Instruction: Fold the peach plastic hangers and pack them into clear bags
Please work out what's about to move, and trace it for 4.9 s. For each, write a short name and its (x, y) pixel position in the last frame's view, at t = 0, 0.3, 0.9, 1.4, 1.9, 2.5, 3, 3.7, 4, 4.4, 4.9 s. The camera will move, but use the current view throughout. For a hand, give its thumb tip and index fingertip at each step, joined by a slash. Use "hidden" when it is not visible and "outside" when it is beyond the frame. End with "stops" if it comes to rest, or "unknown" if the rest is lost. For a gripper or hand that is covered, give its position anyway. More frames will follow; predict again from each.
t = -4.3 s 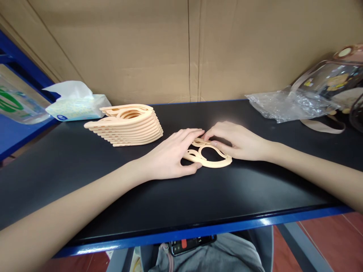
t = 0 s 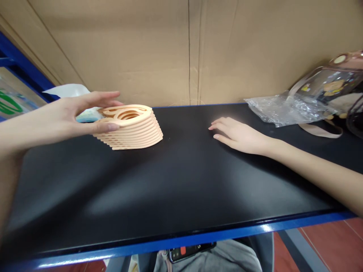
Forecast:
clear plastic bag: (286, 110) (286, 110) (286, 110) (286, 110) (286, 110) (280, 110) (280, 99) (240, 150) (241, 152) (243, 159) (250, 156)
left hand: (118, 125)/(118, 95) (116, 135)/(113, 94) (114, 135)/(111, 94) (132, 122)/(120, 72) (201, 156)/(196, 136) (201, 152)/(198, 135) (200, 152)/(197, 134) (184, 137)/(191, 131) (187, 137)/(188, 131) (183, 138)/(188, 132) (193, 145)/(196, 137)
right hand: (215, 136)/(210, 131) (215, 136)/(210, 131) (215, 137)/(210, 131) (215, 137)/(210, 131) (215, 136)/(209, 131) (268, 123)/(280, 112) (284, 92)/(295, 95) (211, 198)/(200, 193) (212, 207)/(202, 196) (212, 238)/(202, 228) (208, 204)/(193, 198)

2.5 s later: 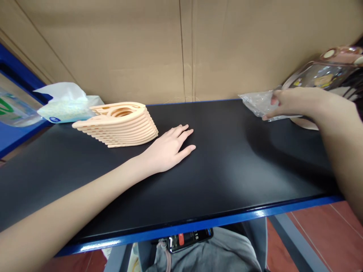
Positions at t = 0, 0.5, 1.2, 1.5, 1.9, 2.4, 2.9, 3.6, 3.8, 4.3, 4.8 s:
clear plastic bag: (271, 104) (271, 94) (227, 142) (228, 144) (230, 151) (236, 148) (236, 154) (234, 160) (234, 160) (231, 156) (233, 156)
left hand: (195, 147)/(192, 131) (194, 147)/(192, 130) (179, 133)/(185, 128) (181, 133)/(182, 127) (178, 134)/(183, 128) (186, 140)/(190, 133) (195, 165)/(188, 136) (189, 174)/(186, 140) (188, 174)/(186, 140) (184, 170)/(181, 140) (183, 170)/(182, 139)
right hand: (261, 118)/(272, 106) (274, 87)/(285, 89) (202, 189)/(193, 185) (203, 197)/(194, 187) (202, 225)/(194, 216) (200, 195)/(186, 189) (235, 115)/(235, 118) (229, 137)/(250, 146) (224, 139)/(230, 150) (228, 127)/(223, 142) (234, 125)/(220, 130)

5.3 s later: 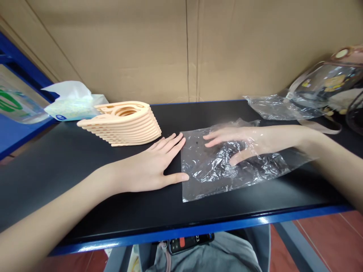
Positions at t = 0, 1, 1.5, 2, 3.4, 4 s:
peach folding plastic hanger: (119, 113) (119, 113) (119, 113) (119, 113) (138, 109) (199, 150)
clear plastic bag: (237, 159) (235, 164) (227, 166) (223, 165) stops
left hand: (187, 176)/(185, 140) (186, 182)/(185, 139) (177, 191)/(178, 138) (175, 191)/(182, 134) (161, 131)/(150, 92) (201, 175)/(195, 122)
right hand: (232, 165)/(206, 147) (252, 158)/(224, 144) (259, 158)/(236, 151) (250, 141)/(245, 143) (237, 131)/(246, 138) (209, 143)/(204, 126)

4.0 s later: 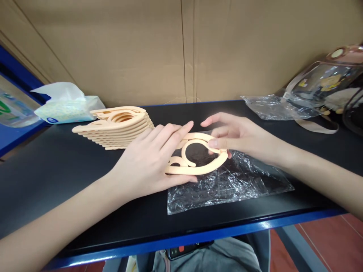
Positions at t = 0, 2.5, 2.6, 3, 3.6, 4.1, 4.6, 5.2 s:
peach folding plastic hanger: (196, 154) hidden (229, 151) (211, 151) (200, 150) (197, 149) stops
left hand: (199, 180)/(192, 125) (183, 178)/(180, 134) unknown

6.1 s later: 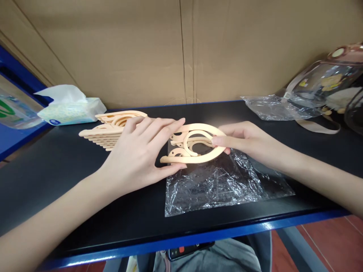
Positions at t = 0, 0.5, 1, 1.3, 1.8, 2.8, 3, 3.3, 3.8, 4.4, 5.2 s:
peach folding plastic hanger: (194, 144) (203, 148) (275, 119) (268, 143) (246, 159) (232, 165) (228, 168) (222, 171) (207, 176) (195, 177) (195, 177)
clear plastic bag: (220, 175) (220, 175) (220, 172) (218, 168) (217, 166) (213, 169) (213, 169) (213, 171) (212, 171) stops
left hand: (183, 161)/(187, 122) (187, 165)/(192, 128) (178, 164)/(180, 169) (179, 170)/(187, 169) (178, 169)/(189, 160) (180, 163)/(185, 141) (180, 166)/(186, 143) (182, 201)/(190, 147) (184, 204)/(191, 145) (185, 204)/(189, 142) (184, 204)/(189, 140)
right hand: (209, 143)/(214, 152) (209, 176)/(194, 126) (269, 123)/(259, 96) (270, 150)/(243, 121) (253, 167)/(225, 139) (252, 169)/(223, 133) unknown

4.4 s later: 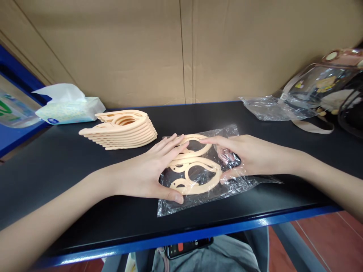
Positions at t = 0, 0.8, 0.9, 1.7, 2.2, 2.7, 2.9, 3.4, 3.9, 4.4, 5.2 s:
peach folding plastic hanger: (190, 146) (190, 146) (190, 146) (188, 151) stops
peach folding plastic hanger: (195, 175) (194, 175) (194, 175) (195, 183) (194, 185) (194, 186) (195, 188) (192, 186) (192, 186) stops
left hand: (184, 201)/(188, 142) (184, 202)/(188, 139) (183, 201)/(188, 139) (185, 184)/(183, 134) (185, 185)/(183, 137) (183, 184)/(182, 136) (183, 181)/(183, 136) (183, 177)/(183, 135) (185, 176)/(184, 135) (184, 174)/(183, 133) (183, 172)/(184, 136)
right hand: (220, 180)/(197, 138) (221, 180)/(196, 137) (221, 180)/(196, 137) (224, 183)/(197, 140) (224, 185)/(196, 142) (226, 186)/(197, 143) (226, 188)/(197, 143) (225, 185)/(195, 142) (224, 184)/(196, 141) (227, 187)/(197, 141) (225, 183)/(199, 137)

